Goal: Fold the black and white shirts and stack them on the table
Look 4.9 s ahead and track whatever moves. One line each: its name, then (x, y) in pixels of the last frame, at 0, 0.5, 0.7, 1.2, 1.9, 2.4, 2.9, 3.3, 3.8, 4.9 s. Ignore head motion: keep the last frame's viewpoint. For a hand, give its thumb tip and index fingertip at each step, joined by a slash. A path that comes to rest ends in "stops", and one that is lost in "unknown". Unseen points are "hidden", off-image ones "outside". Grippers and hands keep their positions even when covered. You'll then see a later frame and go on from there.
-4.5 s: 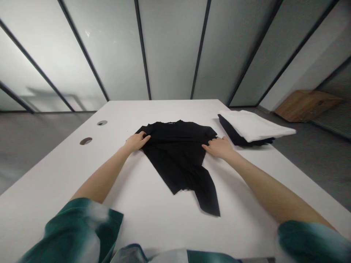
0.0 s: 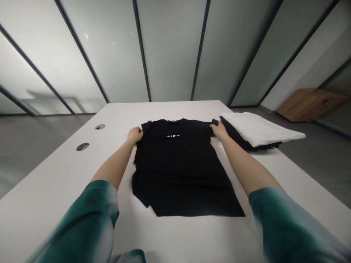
black printed T-shirt: (179, 166) (178, 165) (178, 165) (178, 164) (178, 163) (178, 164) (180, 165) (180, 170) (177, 156) (179, 154)
left hand: (141, 132)/(141, 131) (140, 130)/(138, 126) (154, 137)/(151, 132) (160, 141)/(157, 134) (141, 134)/(134, 132) (151, 119)/(149, 117) (159, 131)/(154, 128) (158, 128)/(161, 127) (158, 116)/(151, 111) (142, 175)/(143, 155)
right hand: (210, 125)/(211, 123) (217, 126)/(217, 122) (206, 118)/(207, 113) (191, 142)/(193, 134) (200, 140)/(201, 136) (200, 141)/(201, 137) (201, 135)/(200, 134) (194, 127)/(192, 126) (187, 115)/(192, 111) (219, 173)/(213, 164)

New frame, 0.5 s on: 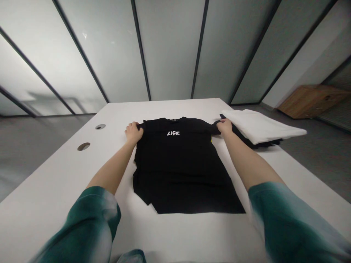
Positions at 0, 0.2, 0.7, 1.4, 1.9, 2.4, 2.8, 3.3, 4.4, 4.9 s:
black printed T-shirt: (179, 164) (178, 164) (179, 162) (179, 162) (179, 162) (180, 163) (181, 169) (178, 154) (179, 153) (176, 153)
left hand: (140, 129)/(138, 125) (154, 136)/(152, 131) (160, 140)/(158, 133) (141, 133)/(135, 132) (151, 118)/(149, 116) (159, 130)/(154, 127) (159, 127)/(161, 126) (158, 115)/(151, 110) (143, 174)/(143, 154) (134, 180)/(138, 167)
right hand: (217, 124)/(217, 120) (206, 116)/(207, 111) (192, 140)/(193, 132) (201, 139)/(202, 135) (201, 139)/(201, 135) (202, 134)/(201, 132) (194, 125)/(192, 125) (188, 114)/(192, 109) (219, 171)/(214, 162) (224, 183)/(218, 175)

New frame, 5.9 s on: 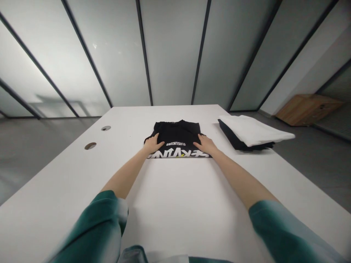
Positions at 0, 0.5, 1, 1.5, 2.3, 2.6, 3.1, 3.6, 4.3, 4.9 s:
black printed T-shirt: (178, 140) (179, 151) (177, 142) (175, 145) (176, 144) (176, 146) (175, 147) (176, 148) (176, 147) (176, 152)
left hand: (163, 141)/(157, 133) (162, 157)/(158, 149) (149, 123)/(146, 122) (152, 154)/(143, 152) (149, 153)/(142, 151) (141, 154)/(137, 154) (158, 165)/(156, 157) (175, 132)/(172, 127) (176, 132)/(174, 131) (170, 128)/(168, 128)
right hand: (195, 141)/(197, 134) (201, 155)/(203, 149) (201, 123)/(201, 120) (205, 148)/(210, 147) (214, 148)/(219, 148) (215, 151)/(214, 148) (201, 160)/(198, 153) (188, 166)/(185, 166) (179, 158)/(178, 160) (199, 154)/(197, 153)

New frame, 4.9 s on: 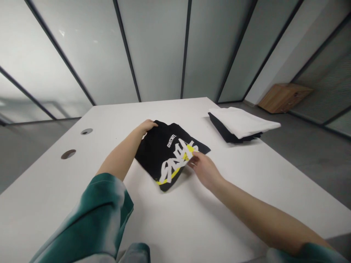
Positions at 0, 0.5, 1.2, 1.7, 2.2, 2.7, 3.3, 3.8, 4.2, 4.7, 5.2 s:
black printed T-shirt: (168, 151) (171, 118) (174, 141) (173, 141) (173, 141) (173, 141) (171, 144) (174, 146) (176, 147) (176, 143) (175, 143)
left hand: (160, 126)/(158, 126) (150, 98)/(150, 93) (150, 144)/(151, 142) (149, 139)/(151, 137) (165, 148)/(163, 139) (162, 147)/(157, 139) (151, 152)/(153, 149) (180, 167)/(182, 165) (163, 167)/(168, 156) (163, 155)/(165, 154) (157, 163)/(164, 154)
right hand: (192, 152)/(189, 152) (205, 103)/(207, 103) (198, 138)/(196, 137) (195, 135)/(193, 133) (183, 147)/(183, 138) (189, 143)/(190, 137) (194, 141)/(190, 138) (180, 130)/(177, 125) (181, 163)/(179, 160) (185, 165)/(177, 156) (191, 156)/(182, 153)

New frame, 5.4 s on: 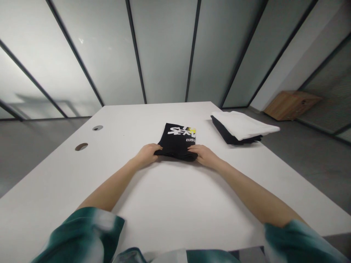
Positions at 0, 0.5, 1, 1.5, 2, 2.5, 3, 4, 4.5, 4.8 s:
black printed T-shirt: (178, 142) (180, 139) (178, 141) (179, 142) (179, 142) (178, 141) (176, 142) (252, 92) (245, 109) (240, 118)
left hand: (156, 156)/(163, 151) (167, 133)/(168, 132) (178, 141)/(175, 135) (159, 136)/(159, 135) (160, 138)/(159, 138) (160, 137)/(159, 137) (159, 136)/(159, 137) (158, 136)/(158, 136) (158, 137)/(158, 135) (160, 139)/(159, 135)
right hand: (196, 156)/(186, 154) (192, 134)/(191, 137) (181, 141)/(181, 135) (196, 137)/(194, 137) (190, 140)/(194, 140) (189, 138)/(188, 138) (184, 141)/(182, 140) (259, 90)/(257, 82) unknown

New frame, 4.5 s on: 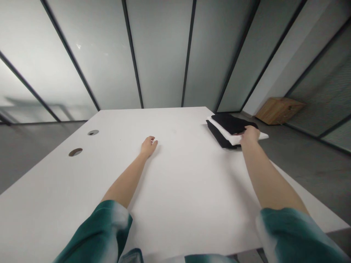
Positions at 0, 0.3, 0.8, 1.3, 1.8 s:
black printed T-shirt: (237, 114) (234, 123) stops
left hand: (156, 141)/(155, 139) (157, 143)/(156, 140) (157, 148)/(155, 142) (163, 153)/(155, 144) (163, 153)/(155, 144)

